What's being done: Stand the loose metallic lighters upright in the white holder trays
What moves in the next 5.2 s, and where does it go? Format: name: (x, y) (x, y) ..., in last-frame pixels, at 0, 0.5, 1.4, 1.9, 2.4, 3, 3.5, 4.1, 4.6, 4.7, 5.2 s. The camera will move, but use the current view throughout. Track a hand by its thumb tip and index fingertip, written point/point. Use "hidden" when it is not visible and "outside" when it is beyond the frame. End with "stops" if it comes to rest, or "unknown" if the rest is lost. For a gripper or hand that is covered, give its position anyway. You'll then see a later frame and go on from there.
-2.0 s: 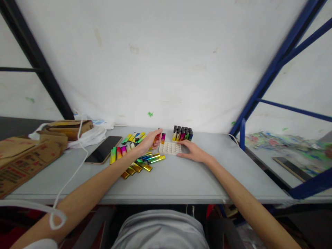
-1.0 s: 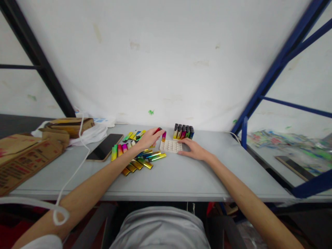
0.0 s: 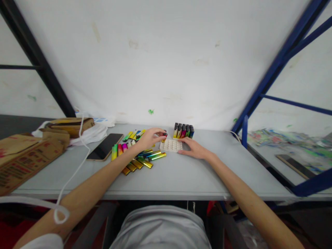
green-gold lighter: (158, 156) (158, 156) (159, 151) (165, 141) (160, 124) (161, 128) (158, 134) (156, 134) (157, 131) (157, 131) (161, 137)
left hand: (166, 137)/(166, 135) (165, 138)/(161, 133) (160, 154)/(161, 155) (165, 139)/(165, 137) (159, 126)/(155, 126) (165, 133)/(163, 125) (166, 128)/(163, 134) (161, 132)/(157, 138) (165, 132)/(160, 132) (165, 131)/(160, 130) (166, 134)/(168, 133)

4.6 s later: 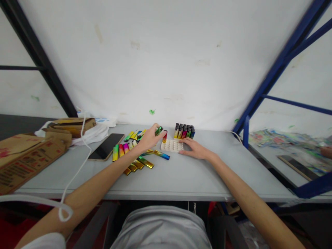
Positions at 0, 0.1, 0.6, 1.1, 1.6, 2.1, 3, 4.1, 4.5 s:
green-gold lighter: (158, 131) (158, 131) (162, 137) (164, 139) stops
blue-gold lighter: (162, 155) (162, 155) (162, 155) (162, 155) (162, 155) (162, 155) (167, 137) (162, 136) (161, 136)
left hand: (166, 132)/(161, 133) (166, 131)/(161, 130) (167, 134)/(169, 133) (166, 137)/(169, 137) (165, 140)/(170, 133) (164, 154)/(161, 151) (172, 141)/(172, 139) (165, 133)/(162, 139) (165, 129)/(162, 138)

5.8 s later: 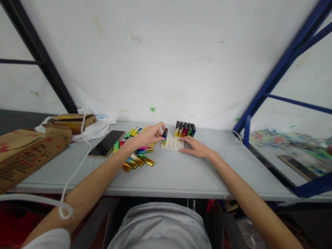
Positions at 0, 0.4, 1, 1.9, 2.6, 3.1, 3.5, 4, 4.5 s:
silver-gold lighter: hidden (151, 142) (152, 140) (158, 123) (161, 131) (161, 134) (161, 134) (158, 128) (164, 140)
left hand: (165, 140)/(165, 133) (152, 145)/(151, 142) (154, 143)/(151, 143) (160, 124)/(154, 122) (167, 132)/(161, 136) (165, 135)/(159, 140) (168, 135)/(159, 140) (164, 129)/(162, 130) (167, 138)/(167, 136)

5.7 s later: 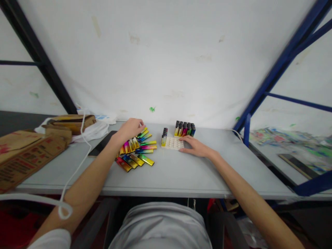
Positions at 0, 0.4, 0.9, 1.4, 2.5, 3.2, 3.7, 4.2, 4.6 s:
pale rose-gold lighter: hidden hidden hidden (142, 129) (157, 127) (157, 131) (157, 129) (159, 124) (166, 134)
left hand: (149, 125)/(146, 128) (144, 132)/(139, 134) (146, 132)/(141, 133) (146, 133)/(143, 132) (165, 127)/(157, 134) (162, 129)/(158, 135) (161, 124)/(159, 129) (162, 118)/(161, 118) (169, 132)/(169, 131)

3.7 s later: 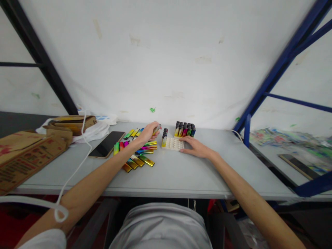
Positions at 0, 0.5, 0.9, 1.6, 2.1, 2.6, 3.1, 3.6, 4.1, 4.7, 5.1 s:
pale rose-gold lighter: (157, 129) (159, 124) (166, 134) stops
blue-gold lighter: hidden hidden hidden hidden (149, 143) (149, 143) (149, 140) (155, 124) (151, 124) (153, 128) (155, 131)
left hand: (161, 125)/(159, 130) (162, 119)/(161, 119) (169, 133)/(169, 132) (168, 134)/(167, 135) (161, 126)/(163, 129) (149, 139)/(149, 138) (149, 142)/(149, 141) (159, 125)/(157, 122) (157, 117)/(155, 121) (157, 120)/(154, 131) (158, 126)/(155, 134)

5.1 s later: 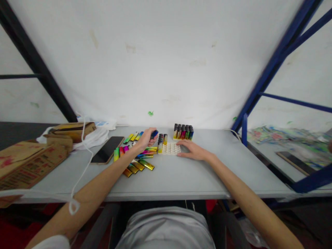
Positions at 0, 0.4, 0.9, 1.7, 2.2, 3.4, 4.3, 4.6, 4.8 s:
blue-gold lighter: (154, 135) (154, 134) (154, 132) (165, 139) stops
green-gold lighter: hidden hidden hidden hidden hidden (145, 140) (152, 129) (152, 129) (154, 131)
left hand: (157, 129)/(154, 137) (156, 130)/(153, 136) (156, 124)/(156, 130) (170, 134)/(170, 131) (167, 138)/(167, 136) (149, 142)/(145, 142) (156, 126)/(154, 128) (158, 127)/(155, 131) (157, 125)/(153, 134)

